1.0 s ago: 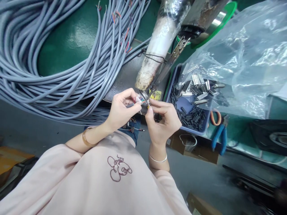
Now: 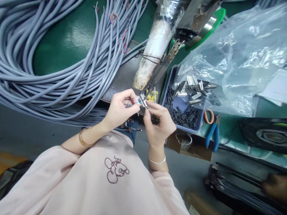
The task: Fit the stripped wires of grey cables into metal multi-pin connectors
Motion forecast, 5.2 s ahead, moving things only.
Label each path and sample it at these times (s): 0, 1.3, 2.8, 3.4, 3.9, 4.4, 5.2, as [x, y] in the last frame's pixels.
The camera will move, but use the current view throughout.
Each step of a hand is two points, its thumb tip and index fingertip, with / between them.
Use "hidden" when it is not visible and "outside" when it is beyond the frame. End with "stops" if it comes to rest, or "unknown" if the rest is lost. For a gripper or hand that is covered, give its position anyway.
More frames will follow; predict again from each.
grey cable with stripped coloured wires: [136, 102] [137, 100] [130, 127] [129, 115] [134, 105] [134, 102] [131, 104]
metal multi-pin connector: [143, 101] [145, 100] [144, 123] [138, 110] [141, 102] [145, 97] [144, 98]
left hand: [139, 107]/[134, 105] [140, 105]/[135, 104] [135, 131]/[127, 124] [138, 119]/[129, 117] [136, 108]/[133, 109] [138, 104]/[135, 106] [136, 104]/[136, 110]
right hand: [145, 111]/[146, 112] [146, 108]/[147, 113] [148, 123]/[150, 126] [155, 122]/[155, 123] [143, 111]/[142, 115] [145, 106]/[144, 109] [143, 106]/[142, 109]

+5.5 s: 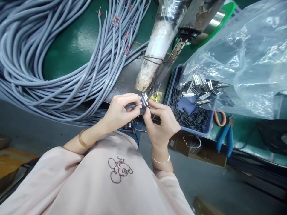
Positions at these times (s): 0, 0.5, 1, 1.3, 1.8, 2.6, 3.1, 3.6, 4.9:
grey cable with stripped coloured wires: [134, 105] [135, 115] [133, 127] [131, 117] [133, 118] [132, 127] [133, 124] [134, 117] [135, 108]
metal multi-pin connector: [145, 100] [150, 109] [145, 124] [143, 113] [145, 111] [145, 119] [146, 117] [142, 112] [143, 104]
small black sleeve: hidden hidden hidden [194, 107] [147, 121] hidden hidden hidden hidden
left hand: [138, 107]/[138, 111] [135, 117]/[144, 119] [136, 130]/[141, 133] [137, 122]/[139, 122] [138, 119]/[141, 121] [140, 133]/[145, 133] [140, 128]/[139, 130] [140, 122]/[135, 121] [139, 113]/[134, 112]
right hand: [146, 108]/[146, 113] [168, 114]/[163, 112] unknown

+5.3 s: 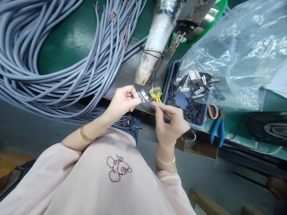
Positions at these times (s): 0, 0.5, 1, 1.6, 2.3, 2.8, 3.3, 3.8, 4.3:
grey cable with stripped coloured wires: [135, 97] [137, 94] [138, 93] [138, 93] [135, 109] [135, 101] [137, 93] [140, 107] [130, 118]
metal multi-pin connector: [143, 95] [145, 92] [146, 93] [146, 92] [145, 105] [143, 99] [146, 92] [148, 106] hidden
left hand: [140, 102]/[135, 100] [143, 99]/[137, 98] [143, 99]/[136, 97] [144, 99]/[136, 96] [140, 114]/[138, 113] [142, 106]/[136, 104] [145, 97]/[139, 96] [144, 114]/[142, 111] [133, 118]/[133, 121]
right hand: [156, 108]/[157, 107] [152, 105]/[152, 110] [151, 101]/[149, 104] [150, 98]/[146, 101] [172, 109]/[169, 110] [149, 108]/[149, 110] [148, 100]/[148, 103] [168, 106]/[166, 106] unknown

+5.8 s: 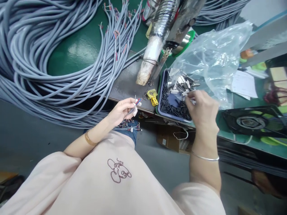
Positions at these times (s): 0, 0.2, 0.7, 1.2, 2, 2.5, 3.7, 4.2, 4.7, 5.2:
grey cable with stripped coloured wires: [134, 107] [134, 107] [141, 106] [144, 108] [139, 105] [137, 98] [139, 98] [138, 95] [138, 100] [138, 103]
metal multi-pin connector: [189, 97] [191, 95] [170, 106] [159, 102] [155, 101] [147, 99] [148, 98] [148, 94] [147, 103] [145, 103]
left hand: [139, 106]/[138, 106] [141, 106]/[134, 103] [146, 108]/[139, 108] [151, 112]/[144, 109] [148, 108]/[139, 107] [144, 100]/[136, 100] [145, 100]/[138, 100] [145, 98]/[138, 97] [144, 105]/[141, 99] [143, 108]/[141, 104]
right hand: [183, 97]/[186, 100] [193, 96]/[197, 103] [173, 110]/[175, 117] [157, 107]/[155, 108] [155, 109]/[153, 108] [148, 106]/[148, 110] [150, 104]/[150, 108] [149, 101]/[149, 105] [150, 104]/[151, 107] [146, 106]/[146, 111]

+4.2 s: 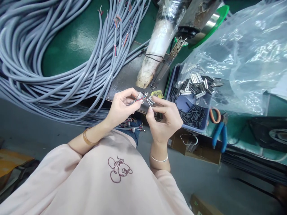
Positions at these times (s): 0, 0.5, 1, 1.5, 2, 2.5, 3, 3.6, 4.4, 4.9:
grey cable with stripped coloured wires: [137, 100] [137, 106] [136, 109] [136, 110] [135, 109] [135, 109] [136, 109] [139, 101] stops
metal multi-pin connector: [149, 99] [147, 108] [144, 110] [141, 110] [143, 112] [142, 108] [144, 107] [147, 100] stops
left hand: [144, 104]/[136, 103] [143, 111]/[140, 105] [141, 115]/[139, 111] [141, 115]/[136, 111] [140, 113]/[134, 111] [145, 114]/[135, 112] [145, 114]/[136, 110] [145, 104]/[137, 104] stops
right hand: [149, 107]/[149, 112] [151, 110]/[151, 115] [145, 114]/[144, 120] [144, 115]/[142, 120] [146, 117]/[144, 119] [153, 117]/[153, 117] [147, 112]/[147, 114] [148, 108]/[149, 112] [149, 107]/[149, 111] [148, 106]/[148, 110]

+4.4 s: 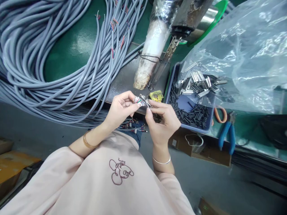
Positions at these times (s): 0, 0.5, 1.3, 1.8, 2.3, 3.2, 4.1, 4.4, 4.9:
grey cable with stripped coloured wires: [136, 102] [137, 101] [138, 101] [138, 100] [136, 109] [134, 119] [134, 117] [127, 118] [127, 118]
metal multi-pin connector: [145, 101] [145, 100] [145, 99] [146, 100] [144, 108] [143, 119] [140, 113] [137, 114] [136, 116]
left hand: [144, 107]/[134, 105] [143, 105]/[135, 104] [143, 104]/[136, 104] [143, 104]/[135, 105] [139, 115]/[137, 108] [138, 126]/[136, 118] [142, 124]/[137, 117] [130, 121]/[123, 117] [130, 120]/[123, 117]
right hand: [147, 108]/[147, 112] [147, 108]/[147, 111] [146, 107]/[146, 111] [146, 107]/[145, 111] [148, 111]/[147, 116] [146, 117]/[141, 117] [143, 117]/[141, 118] [181, 134]/[192, 129] [139, 123]/[138, 127]

